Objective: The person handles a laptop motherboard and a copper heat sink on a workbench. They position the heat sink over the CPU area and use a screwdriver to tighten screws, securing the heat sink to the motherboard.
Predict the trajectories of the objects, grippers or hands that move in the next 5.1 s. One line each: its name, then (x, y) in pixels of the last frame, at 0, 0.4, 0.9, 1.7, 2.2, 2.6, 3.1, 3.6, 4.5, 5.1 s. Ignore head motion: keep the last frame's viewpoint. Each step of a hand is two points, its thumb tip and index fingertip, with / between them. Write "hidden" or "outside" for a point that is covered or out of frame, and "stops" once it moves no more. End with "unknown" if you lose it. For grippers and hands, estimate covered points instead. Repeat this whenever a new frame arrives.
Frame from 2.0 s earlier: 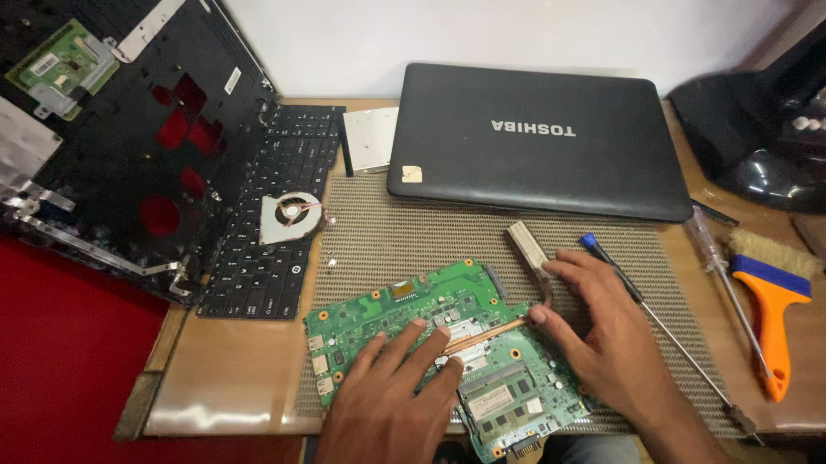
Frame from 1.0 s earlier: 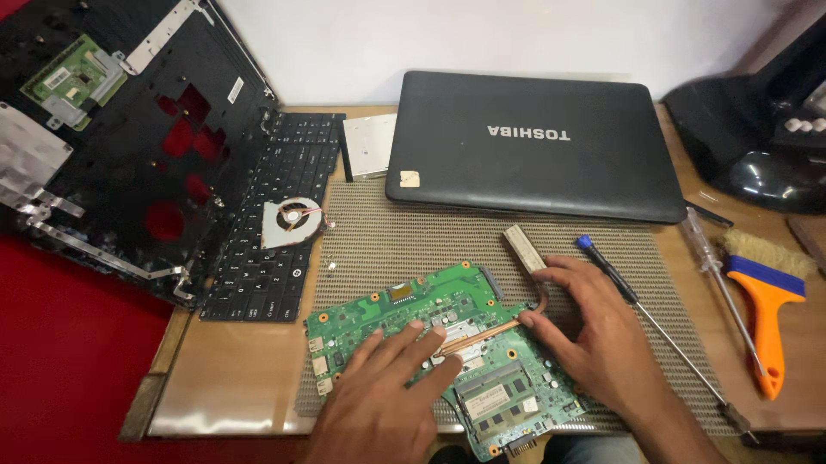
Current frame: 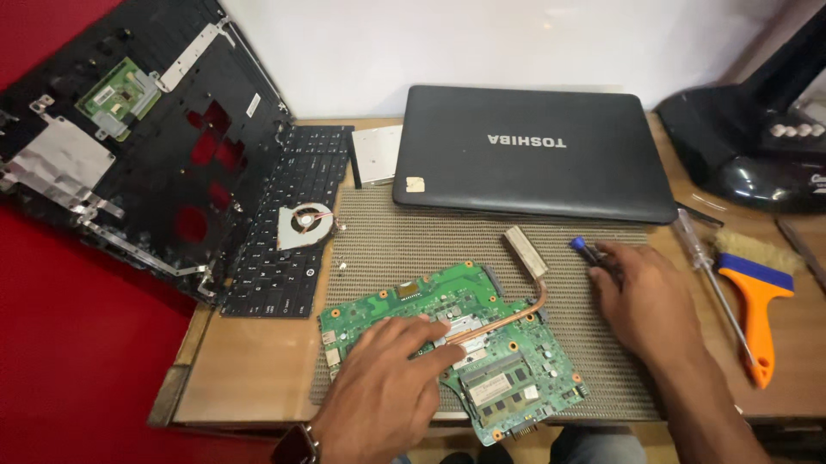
black screwdriver with blue cap: (596, 262) (700, 241) (598, 228) (565, 235) (565, 236) (565, 240) (510, 233) (483, 233) (498, 234) (486, 229)
left hand: (425, 380)/(458, 355) (449, 384)/(460, 353) stops
right hand: (594, 273)/(600, 246) (699, 221)/(706, 192) (656, 190)/(672, 166) (611, 198)/(624, 179) (611, 198)/(626, 183) (612, 204)/(624, 187) (525, 209)/(543, 112) (493, 172)/(494, 123) (497, 174)/(546, 134) (480, 165)/(513, 126)

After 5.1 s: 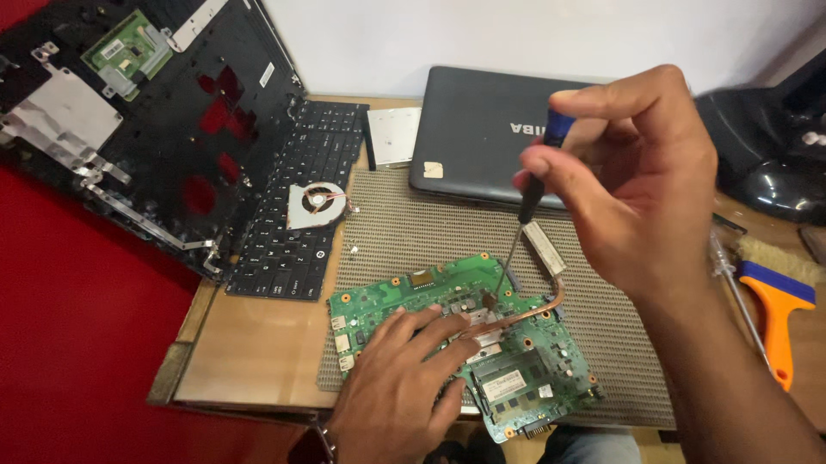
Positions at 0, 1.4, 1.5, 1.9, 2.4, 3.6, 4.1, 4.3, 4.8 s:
black screwdriver with blue cap: (523, 220) (516, 264) (512, 265) (510, 262) (499, 269) (470, 287) (474, 283) (473, 287) (485, 279)
left hand: (459, 383)/(480, 344) (442, 379)/(468, 328) (440, 382)/(468, 327) (440, 382)/(466, 328) (441, 380)/(463, 329) (468, 334)/(465, 335) (468, 327)/(463, 340) (469, 330)/(472, 337) (509, 295)/(482, 254)
right hand: (524, 150)/(567, 109) (544, 215)/(601, 143) (539, 216)/(591, 149) (535, 212)/(594, 146) (520, 222)/(577, 155) (441, 236)/(475, 173) (478, 241)/(484, 166) (465, 246)/(507, 174) (458, 241)/(543, 170)

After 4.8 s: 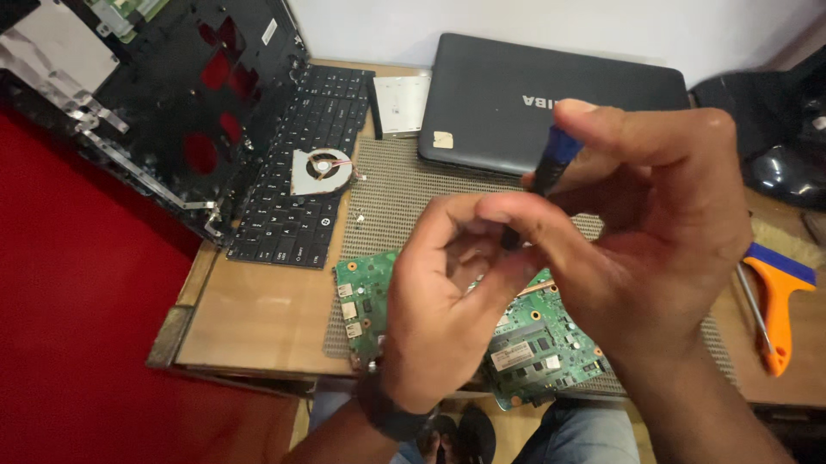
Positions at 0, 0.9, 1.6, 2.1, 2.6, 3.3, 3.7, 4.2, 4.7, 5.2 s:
black screwdriver with blue cap: (511, 240) (526, 255) (540, 168) (559, 170) (531, 231) (515, 222) (580, 213) (516, 213) (506, 213) (504, 214)
left hand: (534, 258)/(507, 215) (539, 269)/(529, 222) (503, 231)/(523, 202) (517, 238)/(525, 186) (520, 251)/(521, 228) (493, 242)/(511, 204) (444, 285)/(465, 257) (473, 278)/(478, 275) (471, 278)/(476, 276) (480, 269)/(482, 258)
right hand: (486, 198)/(584, 122) (539, 174)/(635, 136) (480, 157)/(550, 94) (487, 183)/(543, 85) (507, 183)/(603, 120) (511, 201)/(531, 110) (609, 153)/(696, 32) (540, 163)/(596, 61) (519, 169)/(561, 69) (508, 157)/(548, 95)

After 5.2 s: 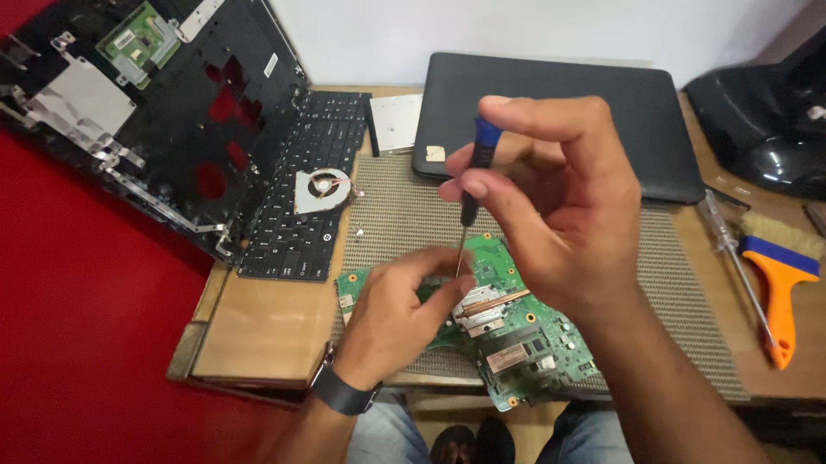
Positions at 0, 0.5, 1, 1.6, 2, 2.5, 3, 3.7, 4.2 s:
black screwdriver with blue cap: (466, 223) (481, 158) (468, 201) (477, 154) (460, 211) (460, 207) (457, 209) (457, 184) (457, 190)
left hand: (463, 275)/(466, 265) (477, 214)/(460, 201) (476, 224)/(459, 211) (467, 222)/(453, 208) (454, 223)/(458, 214) (452, 220)/(459, 221) (444, 216)/(462, 227) (440, 216)/(460, 219) (434, 216)/(467, 231)
right hand: (467, 172)/(492, 116) (444, 169)/(491, 112) (442, 157)/(497, 120) (436, 147)/(489, 114) (444, 158)/(480, 120) (452, 156)/(473, 122) (438, 172)/(471, 126) (424, 198)/(466, 125) (440, 197)/(463, 136)

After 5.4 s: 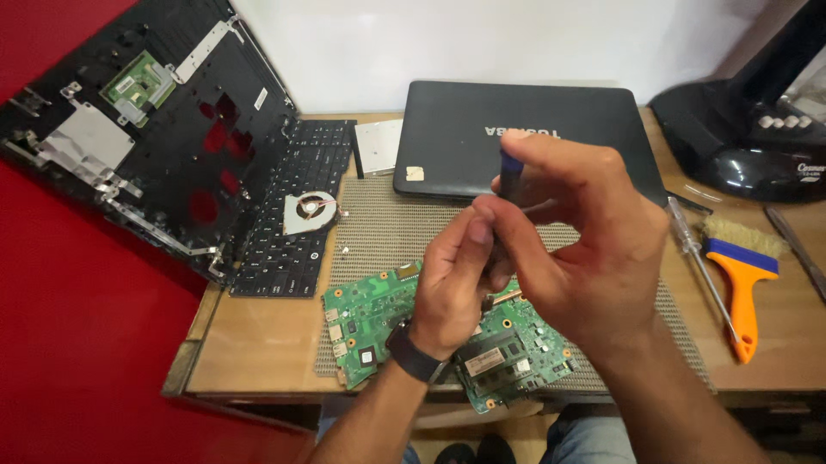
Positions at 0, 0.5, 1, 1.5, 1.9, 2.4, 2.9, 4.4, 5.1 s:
black screwdriver with blue cap: (507, 193) (513, 199) (504, 235) (501, 232) (517, 222) (514, 236) (497, 247) (508, 243) (515, 238)
left hand: (480, 224)/(505, 246) (485, 228)/(510, 250) (487, 233)/(507, 251) (494, 240)/(501, 226) (505, 249)/(513, 236) (518, 256)/(520, 227) (509, 272)/(498, 258) (472, 325)/(471, 311) (472, 325)/(472, 310)
right hand: (486, 198)/(518, 141) (494, 202)/(526, 151) (510, 200)/(526, 153) (494, 181)/(524, 145) (494, 190)/(543, 159) (509, 202)/(547, 165) (498, 223)/(507, 176) (519, 201)/(515, 152) (553, 155)/(537, 143)

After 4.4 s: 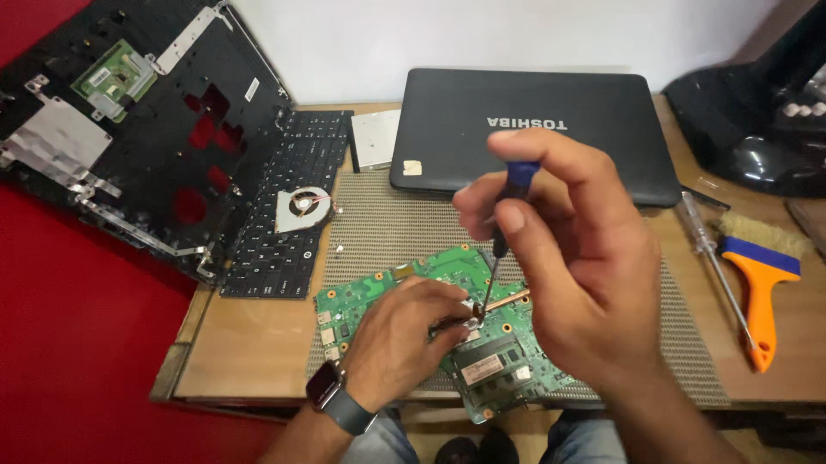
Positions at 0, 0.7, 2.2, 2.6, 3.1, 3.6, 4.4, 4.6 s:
black screwdriver with blue cap: (498, 253) (505, 248) (459, 258) (508, 260) (504, 255) (499, 263) (505, 241) (512, 256)
right hand: (510, 206)/(505, 150) (547, 154)/(529, 141) (422, 218)/(425, 165) (549, 188)/(542, 154) (461, 205)/(528, 157) (488, 228)/(526, 164) (488, 239)/(541, 154) (492, 281)/(538, 187)

